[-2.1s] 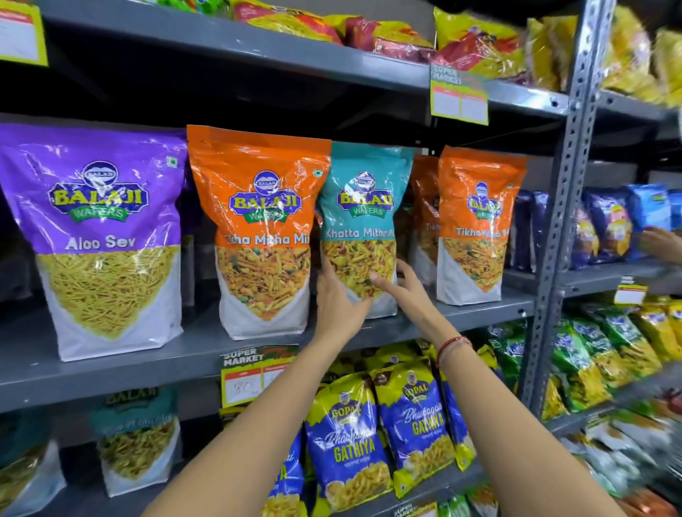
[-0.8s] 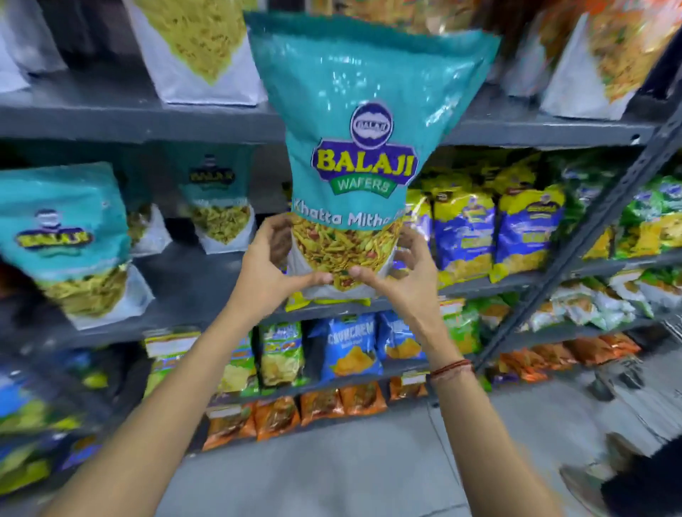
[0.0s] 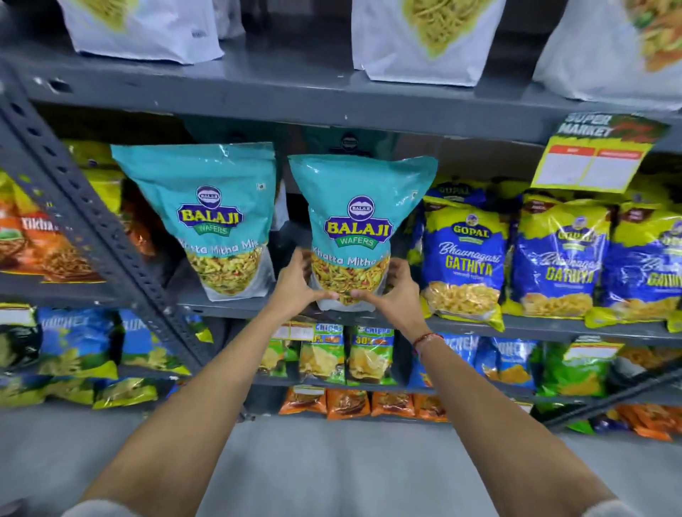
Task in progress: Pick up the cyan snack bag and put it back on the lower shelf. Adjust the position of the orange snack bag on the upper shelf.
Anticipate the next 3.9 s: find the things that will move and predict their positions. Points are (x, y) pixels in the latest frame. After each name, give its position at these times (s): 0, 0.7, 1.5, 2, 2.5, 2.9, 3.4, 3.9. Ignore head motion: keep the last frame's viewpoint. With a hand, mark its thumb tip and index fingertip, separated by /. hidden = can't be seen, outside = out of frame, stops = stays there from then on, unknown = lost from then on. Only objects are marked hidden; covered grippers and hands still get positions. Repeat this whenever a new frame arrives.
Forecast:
orange Balaji snack bag: (618, 48) (618, 48) (618, 48) outside outside outside outside outside
cyan Balaji snack bag: (355, 232) (351, 233) (354, 189) stops
left hand: (342, 296)/(315, 254) (335, 294)/(313, 253) outside (633, 62)/outside outside outside outside outside
right hand: (351, 292)/(382, 264) (346, 290)/(381, 260) outside outside outside outside outside outside

